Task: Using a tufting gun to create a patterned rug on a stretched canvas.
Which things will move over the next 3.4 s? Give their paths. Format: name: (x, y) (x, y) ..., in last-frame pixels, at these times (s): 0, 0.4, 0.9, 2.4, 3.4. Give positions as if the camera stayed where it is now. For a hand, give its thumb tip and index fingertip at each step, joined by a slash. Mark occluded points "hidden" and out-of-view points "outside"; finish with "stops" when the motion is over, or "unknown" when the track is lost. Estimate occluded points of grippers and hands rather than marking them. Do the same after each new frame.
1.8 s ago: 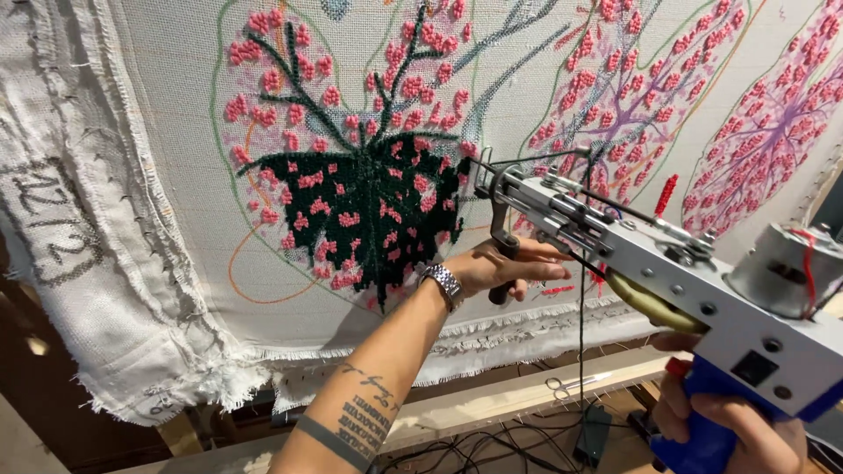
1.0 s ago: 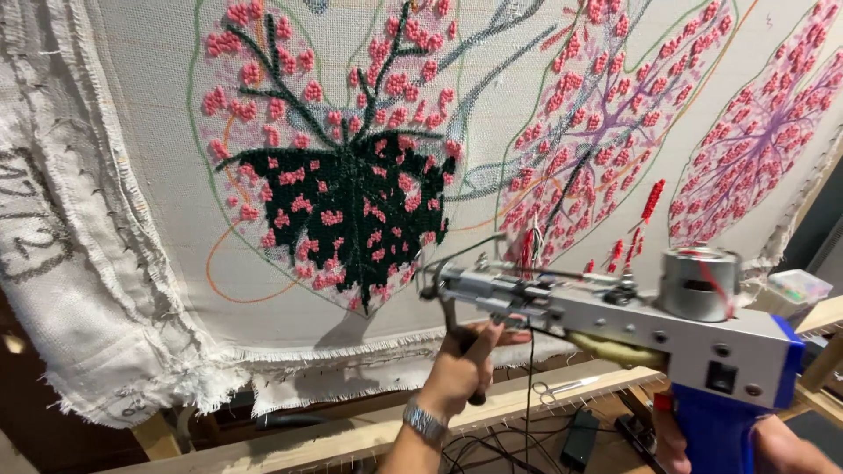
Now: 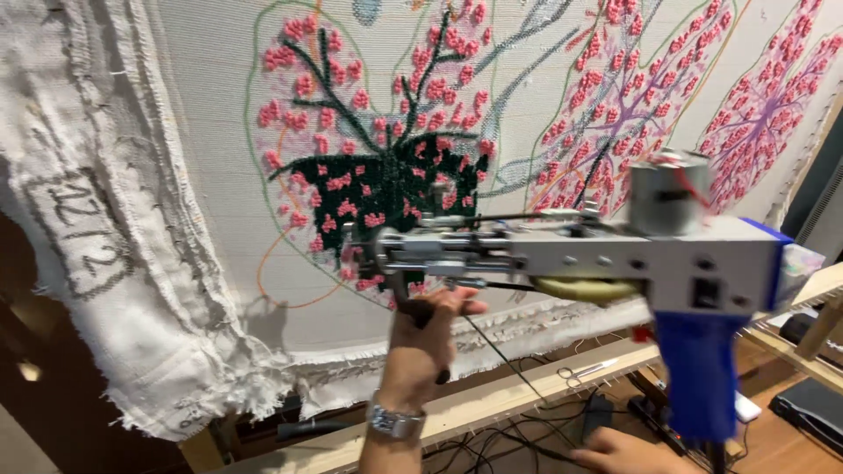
blue and silver tufting gun: (613, 262) (478, 236) (496, 264) (592, 287) (618, 303)
dark green yarn strand: (514, 369) (475, 369) (474, 338) (396, 403) (436, 399)
left hand: (452, 295)/(466, 295) (353, 292)/(375, 292) (347, 300)/(370, 298) (410, 314)/(423, 317) (446, 319)/(460, 337)
right hand: (572, 459)/(573, 458) (700, 415)/(689, 417) outside/(577, 29) (618, 355)/(597, 352) (664, 380)/(637, 385)

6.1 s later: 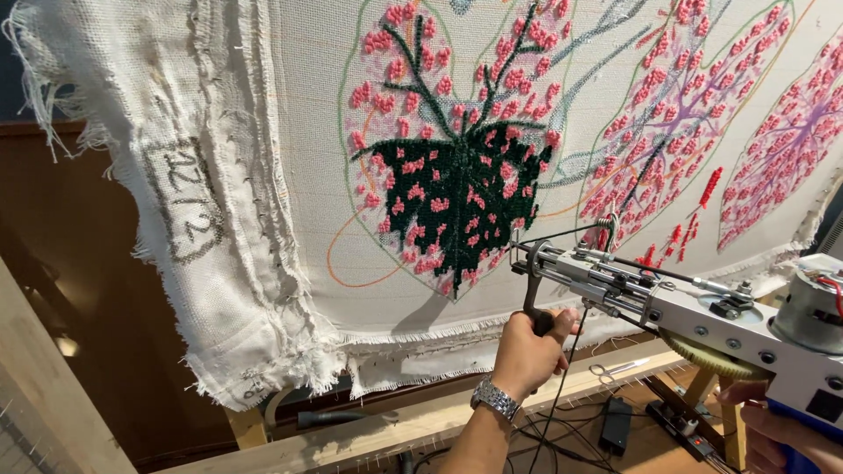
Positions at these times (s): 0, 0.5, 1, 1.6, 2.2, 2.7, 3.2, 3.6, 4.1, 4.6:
blue and silver tufting gun: (718, 336) (718, 333) (695, 316) (692, 318) (680, 307) (675, 301) (681, 294) (658, 265) (600, 204) (614, 200)
dark green yarn strand: (561, 382) (561, 379) (535, 369) (530, 375) (522, 368) (518, 366) (514, 365) (490, 347) (449, 344) (450, 350)
left hand: (573, 310)/(577, 334) (568, 307)/(571, 319) (541, 294)/(545, 304) (533, 293)/(537, 315) (524, 287)/(529, 307) (518, 286)/(525, 306) (519, 285)/(524, 295) (480, 280)/(490, 276) (413, 266)/(427, 267) (422, 266)/(428, 243)

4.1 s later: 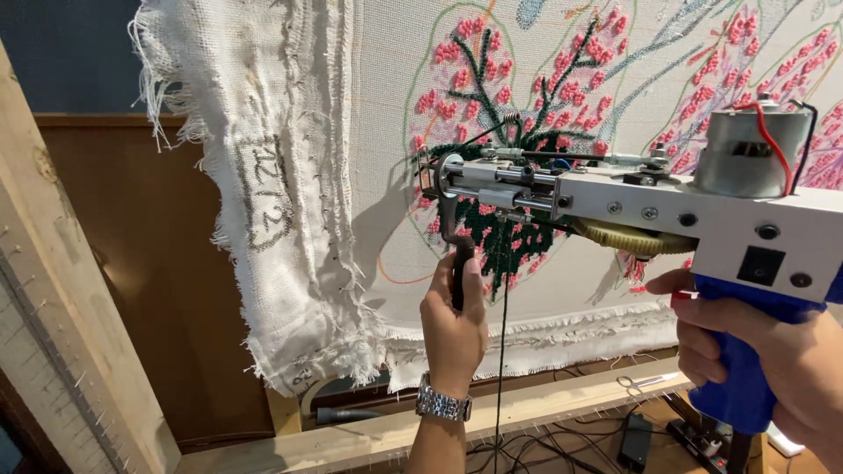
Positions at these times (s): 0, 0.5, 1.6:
blue and silver tufting gun: (661, 216) (675, 214) (614, 207)
dark green yarn strand: (502, 342) (503, 348) (486, 332)
left hand: (473, 264)/(481, 267) (481, 265)/(484, 245) (460, 249)/(469, 238)
right hand: (684, 308)/(662, 291) (696, 309)/(674, 293) (618, 292)/(609, 280)

